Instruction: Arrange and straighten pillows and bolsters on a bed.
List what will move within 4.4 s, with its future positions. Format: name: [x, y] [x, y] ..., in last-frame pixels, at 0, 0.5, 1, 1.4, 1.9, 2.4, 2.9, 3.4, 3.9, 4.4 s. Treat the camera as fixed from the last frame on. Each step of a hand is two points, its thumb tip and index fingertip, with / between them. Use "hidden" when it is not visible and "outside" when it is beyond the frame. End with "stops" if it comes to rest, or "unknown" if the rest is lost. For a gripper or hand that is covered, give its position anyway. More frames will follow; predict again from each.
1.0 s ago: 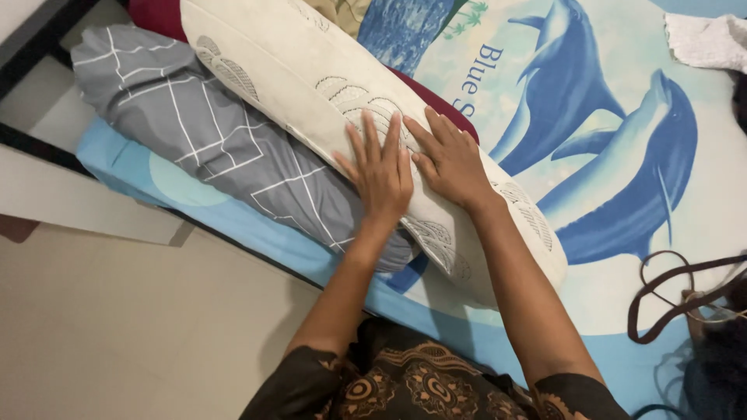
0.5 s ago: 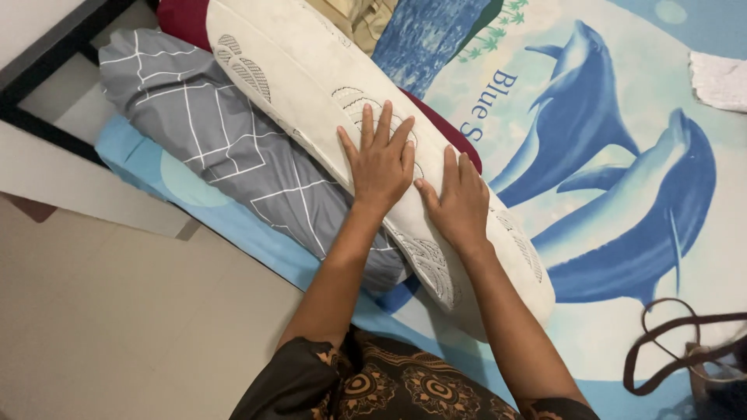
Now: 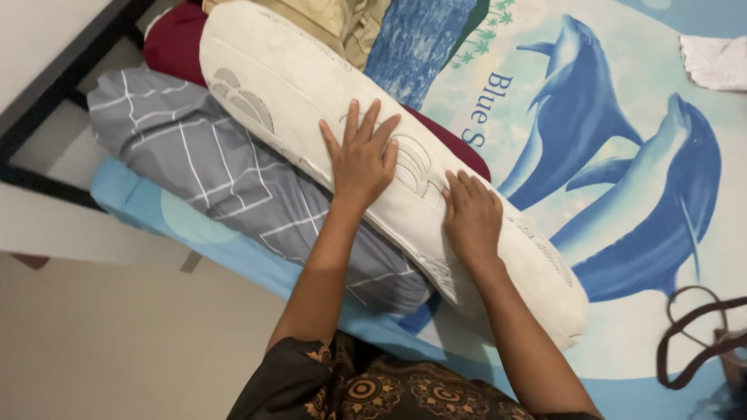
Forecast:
white bolster with gray patterns: [393, 173] [368, 175] [369, 177] [377, 177] [332, 156] [266, 124] [270, 126] [272, 125] [269, 121] [252, 103]
left hand: [394, 143]/[398, 119] [352, 156]/[361, 121] [353, 144]/[362, 133] [352, 135]/[358, 130] [293, 113]/[298, 105] [194, 77]/[199, 69] [219, 89]/[219, 68] [247, 101]/[243, 68] [266, 124]/[262, 85] [328, 178]/[335, 142]
right hand: [447, 193]/[450, 173] [443, 200]/[449, 185] [447, 197]/[453, 184] [458, 195]/[460, 183] [406, 159]/[408, 151] [314, 119]/[316, 109] [299, 127]/[303, 107] [293, 134]/[309, 104] [298, 142]/[314, 111] [331, 189]/[345, 159]

